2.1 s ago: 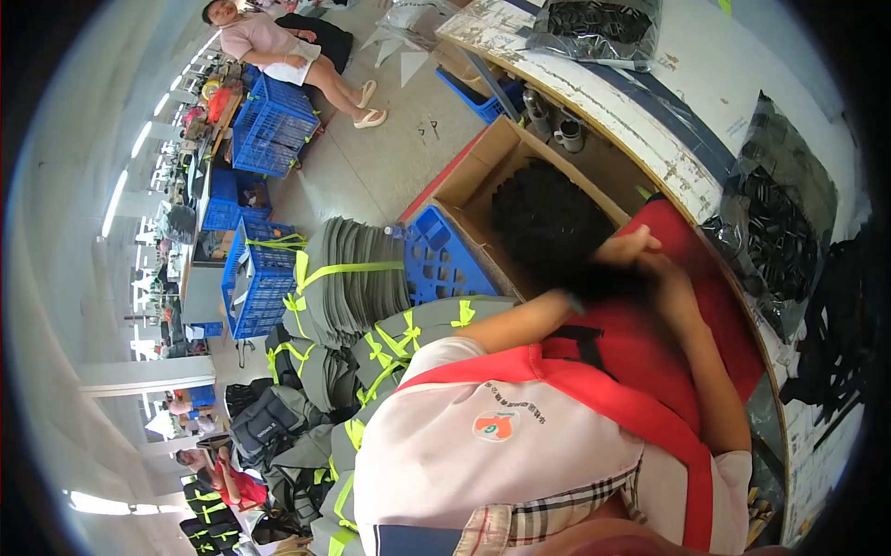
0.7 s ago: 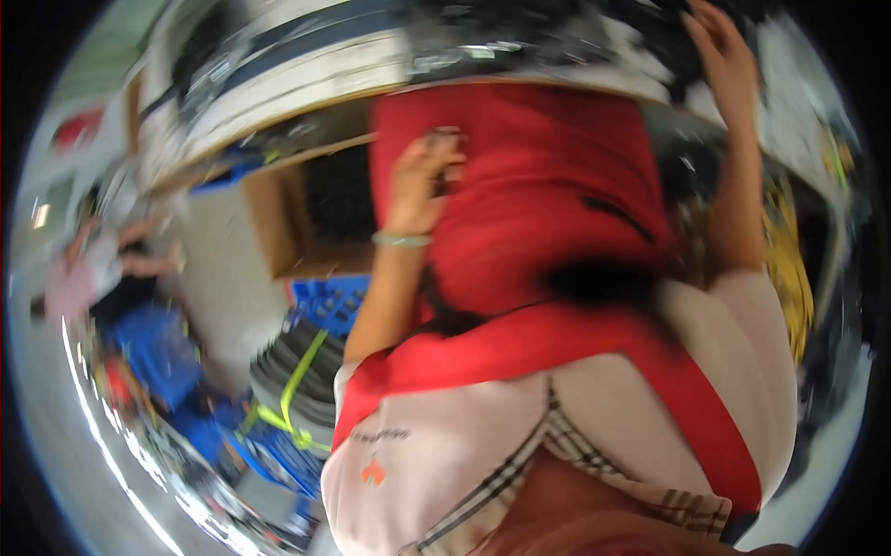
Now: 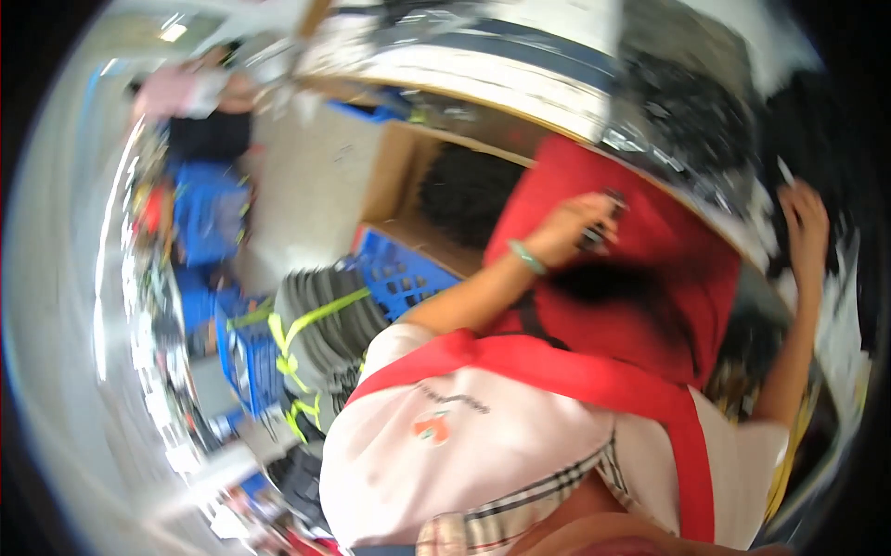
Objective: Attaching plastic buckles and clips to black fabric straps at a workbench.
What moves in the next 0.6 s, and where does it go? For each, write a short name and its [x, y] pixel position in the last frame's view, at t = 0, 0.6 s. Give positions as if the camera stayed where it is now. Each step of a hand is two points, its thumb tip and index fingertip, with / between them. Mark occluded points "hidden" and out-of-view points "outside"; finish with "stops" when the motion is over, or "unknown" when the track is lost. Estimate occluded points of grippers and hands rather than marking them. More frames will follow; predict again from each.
right hand: [792, 204]/[790, 192] [833, 165]/[830, 143]

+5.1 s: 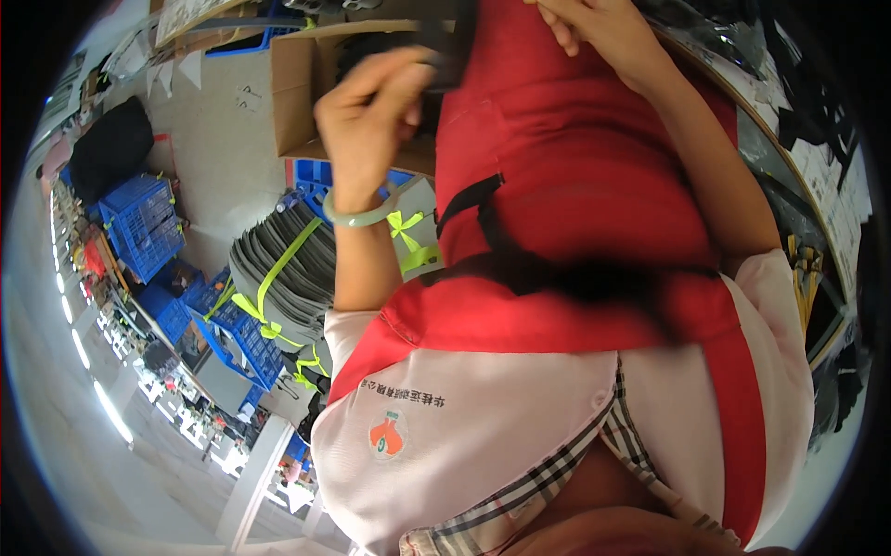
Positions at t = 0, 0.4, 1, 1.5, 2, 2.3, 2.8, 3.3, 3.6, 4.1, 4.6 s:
black plastic buckle: hidden hidden [596, 67] [598, 52] [593, 52] [601, 27] [606, 36] [601, 42] [598, 46] [593, 51] [586, 39]
black fabric strap: hidden hidden hidden hidden hidden [755, 121] [644, 80] [641, 90] [637, 90] [601, 74] [594, 63]
left hand: [415, 68]/[418, 50] [495, 19]/outside [592, 66]/[595, 73] [595, 45]/[599, 54] [585, 47]/[593, 57] [593, 31]/[601, 37] [598, 54]/[599, 53] [606, 52]/[607, 44] [603, 56]/[602, 47] [583, 44]/[590, 59] [581, 39]/[582, 34]
right hand: outside/[537, 5] [497, 84]/[486, 73] [668, 75]/[662, 68] [806, 118]/[809, 119] unknown

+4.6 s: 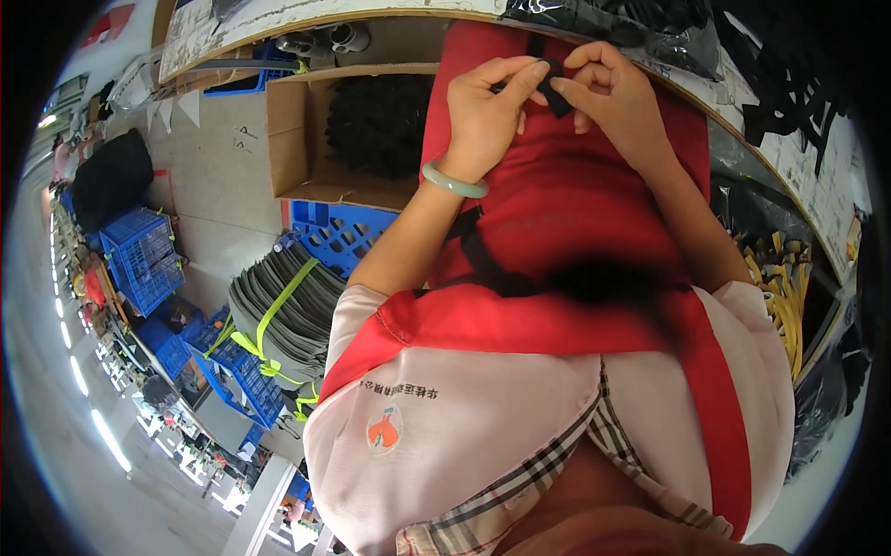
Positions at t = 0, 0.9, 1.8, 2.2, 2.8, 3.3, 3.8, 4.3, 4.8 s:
black fabric strap: hidden hidden [590, 112] [586, 131] [559, 107] [512, 141] hidden hidden hidden
black plastic buckle: hidden hidden [535, 70] [536, 80] [544, 64] [508, 114] [319, 150] hidden hidden
left hand: [542, 73]/[543, 68] [366, 122]/[363, 105] [537, 84]/[548, 80] [536, 105]/[544, 97] [534, 74]/[534, 59] [495, 121]/[503, 108] [322, 166]/[323, 148] outside outside
right hand: [561, 85]/[565, 67] [741, 49]/[742, 43] [568, 66]/[559, 87] [560, 69]/[542, 79] [566, 92]/[569, 76] [525, 84]/[530, 114] [520, 74]/[517, 82] [560, 137]/[559, 137] [562, 132]/[559, 134]

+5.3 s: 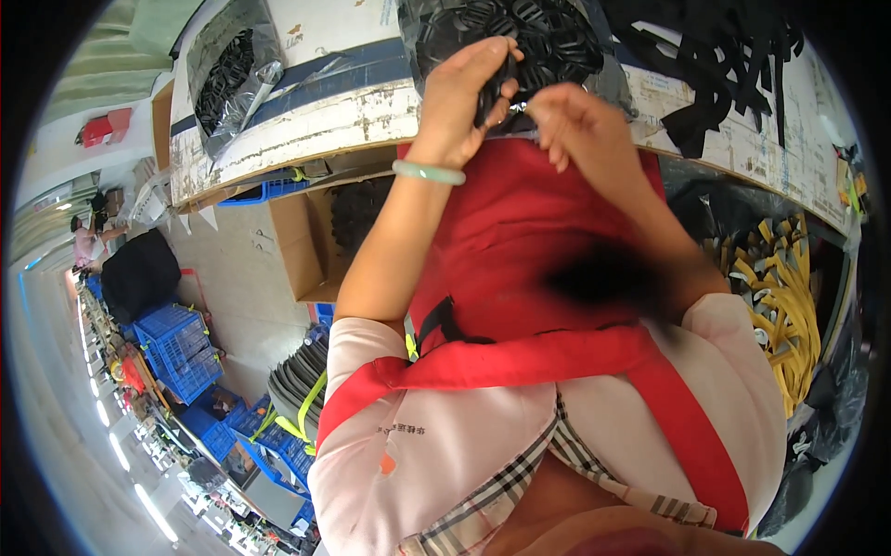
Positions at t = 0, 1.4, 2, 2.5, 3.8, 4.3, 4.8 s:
handful of black plastic buckles: [494, 86] [522, 217] [492, 198] [491, 193] [474, 202] [385, 272] [409, 247]
black fabric strap: hidden [788, 115] [587, 229] [572, 214] [569, 241] [495, 260] hidden
black plastic buckle: hidden [545, 187] [524, 156] [516, 161] [502, 164] [419, 259] hidden
left hand: [496, 42]/[513, 48] [531, 180]/[546, 190] [524, 174]/[528, 168] [516, 182]/[514, 168] [500, 176]/[499, 165] [404, 261]/[405, 250] [435, 228]/[413, 184]
right hand: [536, 122]/[529, 124] [781, 88]/[780, 78] [542, 174]/[543, 198] [530, 156]/[531, 181] [513, 173]/[513, 155] [441, 190]/[446, 198] [410, 225]/[417, 231]

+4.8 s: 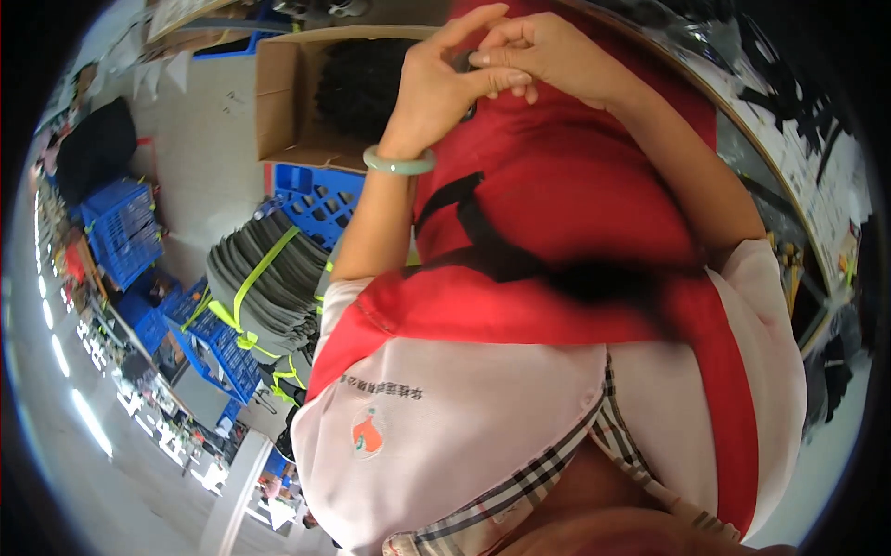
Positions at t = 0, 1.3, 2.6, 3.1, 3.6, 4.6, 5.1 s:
handful of black plastic buckles: [466, 86] [575, 73] [550, 73] [554, 59] [449, 96] [526, 96] [540, 92]
black fabric strap: hidden hidden [620, 89] [611, 78] [510, 39] hidden hidden
black plastic buckle: hidden [617, 40] [590, 42] [601, 44] [487, 52] hidden hidden
left hand: [511, 75]/[506, 20] [599, 31]/[611, 46] [582, 36]/[590, 36] [595, 45]/[594, 39] [474, 52]/[492, 49] [536, 55]/[561, 64] [558, 67]/[567, 66]

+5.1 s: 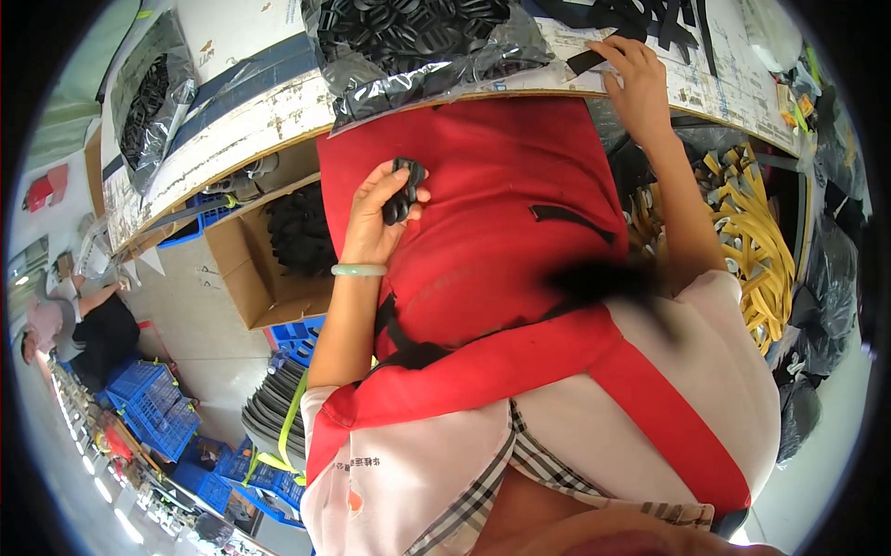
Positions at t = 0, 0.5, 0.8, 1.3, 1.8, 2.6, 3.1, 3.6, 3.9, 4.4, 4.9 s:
handful of black plastic buckles: [398, 203] [405, 172] [396, 183] [414, 196] [398, 191] [387, 178] [394, 177] [385, 179] [389, 186] [392, 209] [383, 188]
black fabric strap: [588, 60] [517, 167] [495, 184] [474, 190] [480, 121] [484, 181] [484, 195] [480, 194] [475, 199] [468, 199] [437, 182]
black plastic buckle: [411, 171] [428, 148] [417, 156] [449, 187] [401, 148] [411, 147] [411, 148] [410, 148] [409, 150] [405, 159] [414, 152]
left hand: [399, 173]/[408, 165] [425, 157]/[427, 148] [417, 165]/[419, 154] [453, 192]/[456, 185] [408, 155]/[415, 148] [410, 160]/[407, 152] [413, 165]/[401, 151] [407, 169]/[398, 156] [416, 173]/[406, 163] [390, 163]/[409, 163] [411, 167]/[410, 156]
right hand: [602, 67]/[594, 51] [502, 120]/[495, 111] [449, 152]/[451, 161] [441, 141]/[438, 154] [469, 88]/[462, 81] [435, 149]/[439, 155] [426, 140]/[429, 152] [419, 141]/[419, 139] [417, 124]/[414, 140] [425, 152]/[415, 143] [429, 158]/[433, 147]

